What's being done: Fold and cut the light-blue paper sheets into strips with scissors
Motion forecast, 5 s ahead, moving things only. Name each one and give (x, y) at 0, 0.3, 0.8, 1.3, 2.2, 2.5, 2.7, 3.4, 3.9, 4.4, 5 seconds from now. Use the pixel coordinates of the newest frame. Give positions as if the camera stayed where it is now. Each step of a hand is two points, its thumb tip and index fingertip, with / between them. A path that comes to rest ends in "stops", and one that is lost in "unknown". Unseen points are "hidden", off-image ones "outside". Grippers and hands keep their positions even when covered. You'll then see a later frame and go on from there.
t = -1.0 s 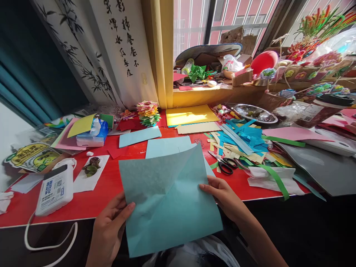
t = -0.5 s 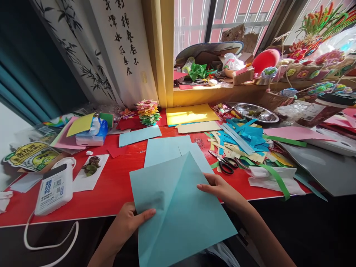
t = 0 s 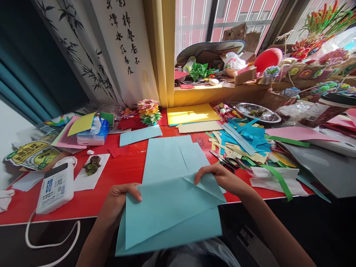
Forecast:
creased light-blue paper sheet: (170, 210) (165, 137) (176, 153) (187, 163) (184, 169) (183, 168) (187, 168) (190, 168) stops
left hand: (141, 193)/(138, 200) (138, 154)/(140, 150) (164, 170)/(171, 176) (191, 182)/(199, 171) (186, 132)/(182, 135) (188, 132)/(184, 136) (187, 131)/(182, 136) (188, 135)/(186, 138) stops
right hand: (202, 178)/(196, 182) (194, 128)/(190, 129) (190, 131)/(189, 134) (185, 136)/(185, 140) (182, 137)/(184, 141) (181, 138)/(182, 142) (184, 136)/(185, 140) (184, 139)/(191, 145) (184, 138)/(190, 145) (182, 139)/(189, 147) (178, 143)/(183, 147)

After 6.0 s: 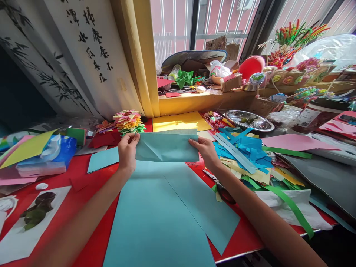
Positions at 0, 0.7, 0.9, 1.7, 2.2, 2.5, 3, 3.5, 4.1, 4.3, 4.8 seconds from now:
creased light-blue paper sheet: (166, 146) (168, 147) (168, 147) (172, 145) (173, 145) (174, 145) (170, 156) (161, 171) (172, 180) (175, 184) (181, 186)
left hand: (140, 134)/(139, 137) (140, 137)/(140, 137) (140, 136)/(140, 137) (143, 137)/(142, 137) (144, 138)/(143, 138) (144, 138)/(144, 139) (162, 148)/(161, 148) (169, 149)/(166, 149) (169, 147)/(169, 146) (166, 144)/(164, 137) (164, 150)/(166, 135)
right hand: (190, 140)/(187, 142) (192, 137)/(193, 146) (193, 138)/(198, 147) (196, 134)/(197, 141) (197, 133)/(203, 142) (200, 132)/(208, 143) (190, 137)/(201, 146) (189, 135)/(181, 143) (185, 142)/(182, 146) (184, 143)/(182, 149) (188, 140)/(182, 132)

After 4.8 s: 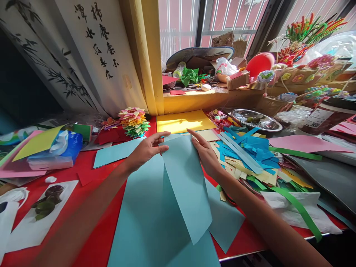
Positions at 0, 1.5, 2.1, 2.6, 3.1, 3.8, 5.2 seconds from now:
creased light-blue paper sheet: (186, 184) (192, 190) (192, 189) (188, 189) (186, 198) (175, 214) (189, 184)
left hand: (170, 147)/(171, 133) (173, 150)/(175, 145) (172, 148)/(174, 144) (169, 148)/(172, 144) (175, 152)/(174, 153) (175, 152)/(176, 157) (222, 219)/(222, 214)
right hand: (194, 138)/(188, 130) (191, 141)/(189, 142) (192, 140)/(190, 137) (190, 142)/(187, 143) (185, 146)/(185, 152) (173, 158)/(177, 166) (192, 148)/(193, 140)

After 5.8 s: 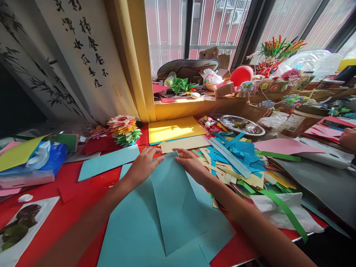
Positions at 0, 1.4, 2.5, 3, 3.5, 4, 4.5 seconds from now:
creased light-blue paper sheet: (177, 200) (184, 211) (141, 164) (146, 181) (145, 199) (154, 183) (165, 171)
left hand: (164, 157)/(163, 153) (169, 162)/(167, 165) (124, 134)/(122, 136) (142, 162)/(140, 164) (168, 163)/(166, 165) (160, 161)/(158, 164) (152, 158)/(150, 160)
right hand: (175, 157)/(171, 149) (169, 164)/(166, 168) (170, 160)/(171, 166) (175, 155)/(176, 161) (170, 160)/(170, 166) (180, 150)/(180, 156) (190, 144)/(189, 148)

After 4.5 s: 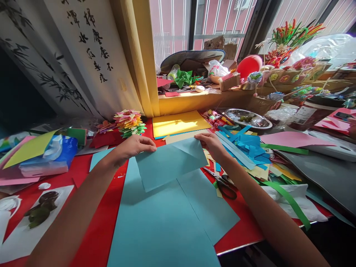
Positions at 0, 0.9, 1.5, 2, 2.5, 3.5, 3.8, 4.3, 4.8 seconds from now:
creased light-blue paper sheet: (171, 162) (180, 146) (185, 135) (179, 135) (172, 138) (171, 145) (171, 145) (173, 151) (174, 153)
right hand: (195, 136)/(194, 140) (196, 131)/(192, 137) (187, 141)/(185, 138) (205, 127)/(205, 125) (199, 130)/(197, 130) (193, 136)/(192, 139) (193, 136)/(193, 140) (194, 136)/(195, 142) (193, 136)/(200, 145)

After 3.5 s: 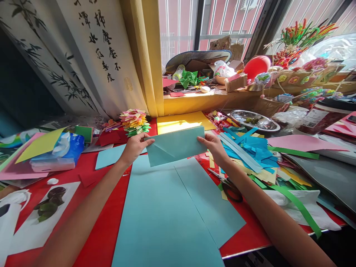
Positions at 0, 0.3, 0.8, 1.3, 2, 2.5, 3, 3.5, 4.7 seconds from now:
creased light-blue paper sheet: (176, 145) (176, 145) (178, 152) (179, 153) (179, 152) (180, 152) (180, 152) (181, 153) (184, 161)
left hand: (155, 140)/(151, 142) (155, 140)/(152, 142) (158, 143)/(155, 145) (159, 144)/(157, 145) (158, 144)/(156, 146) (159, 144)/(156, 146) (159, 145)/(156, 147) (160, 145)/(157, 147) (163, 155)/(163, 158)
right hand: (199, 137)/(197, 139) (199, 136)/(198, 140) (200, 136)/(200, 142) (199, 137)/(206, 146) (200, 137)/(208, 145) (201, 137)/(209, 145) (202, 136)/(209, 145) (203, 135)/(207, 144) (173, 173)/(167, 161)

